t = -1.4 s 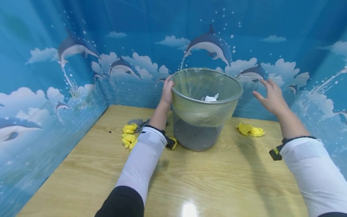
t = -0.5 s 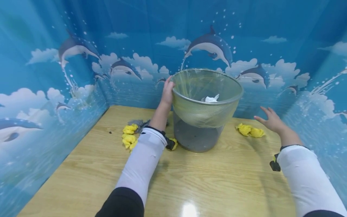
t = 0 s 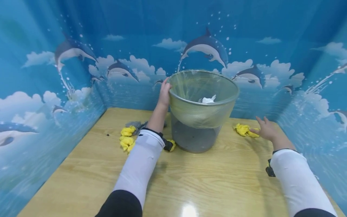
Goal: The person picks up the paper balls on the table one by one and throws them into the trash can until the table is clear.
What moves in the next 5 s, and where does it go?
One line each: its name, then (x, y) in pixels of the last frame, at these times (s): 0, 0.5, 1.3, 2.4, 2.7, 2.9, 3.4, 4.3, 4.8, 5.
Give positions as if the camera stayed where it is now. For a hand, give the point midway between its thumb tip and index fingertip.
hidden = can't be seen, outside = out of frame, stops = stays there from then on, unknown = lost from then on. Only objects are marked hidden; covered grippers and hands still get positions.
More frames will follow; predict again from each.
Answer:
yellow paper ball: (253, 134) (253, 134) (251, 134) (254, 136) (256, 135) (257, 133) (261, 128) (261, 101) (259, 83) (257, 76)
right hand: (252, 123) (249, 128) (249, 135) (252, 137) (254, 136) (255, 134) (259, 128) (255, 100) (252, 81) (250, 73)

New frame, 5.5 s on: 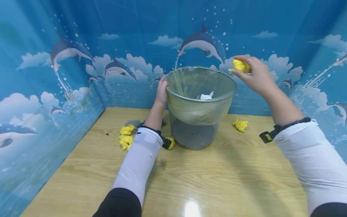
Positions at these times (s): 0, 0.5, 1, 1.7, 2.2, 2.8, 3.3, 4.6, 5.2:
yellow paper ball: (241, 66) (223, 72) (210, 99) stops
right hand: (232, 63) (216, 70) (215, 71) (238, 65) (246, 77) (244, 91) (239, 101) (235, 125) (235, 128)

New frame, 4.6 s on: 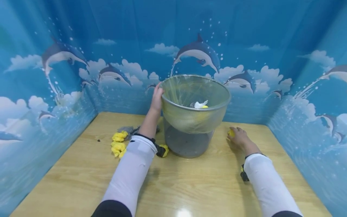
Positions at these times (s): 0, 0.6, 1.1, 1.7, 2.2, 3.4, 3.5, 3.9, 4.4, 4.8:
yellow paper ball: (232, 133) (231, 135) (231, 137) (232, 137) (233, 135) (244, 116) (244, 112) (247, 92) (232, 76) (218, 77)
right hand: (229, 132) (229, 135) (229, 137) (231, 138) (230, 136) (240, 115) (241, 112) (241, 90) (225, 72) (211, 72)

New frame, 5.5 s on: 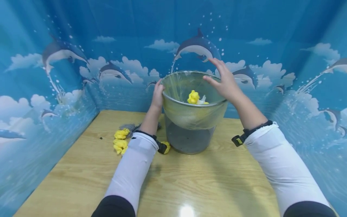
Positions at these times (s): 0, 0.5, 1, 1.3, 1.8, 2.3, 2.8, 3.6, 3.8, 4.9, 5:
left hand: (162, 82) (162, 82) (162, 82) (162, 82) (162, 82) (162, 82) (162, 82) (158, 80) (157, 82) (166, 129) (168, 135)
right hand: (205, 67) (221, 65) (239, 73) (240, 80) (231, 85) (227, 89) (230, 86) stops

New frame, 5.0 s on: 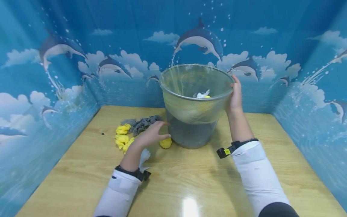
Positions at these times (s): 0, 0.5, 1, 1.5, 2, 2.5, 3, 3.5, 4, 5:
yellow paper ball: (165, 142) (168, 142) (168, 142) (166, 143) (162, 133) (151, 107) (144, 83) (159, 74) (184, 76) hidden
left hand: (169, 130) (169, 141) (169, 144) (167, 146) (163, 134) (153, 106) (147, 79) (162, 69) (187, 73) (190, 75)

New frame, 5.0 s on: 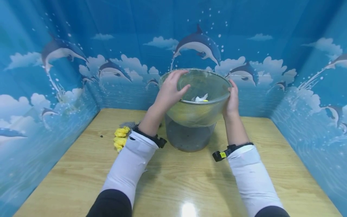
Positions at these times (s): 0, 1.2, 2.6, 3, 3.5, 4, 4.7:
crumpled white paper: (142, 161) (142, 161) (144, 163) (143, 164) (141, 165) (144, 164) (148, 155)
left hand: (188, 78) (162, 101) (143, 168) (143, 168) (140, 165) (142, 165) (147, 155)

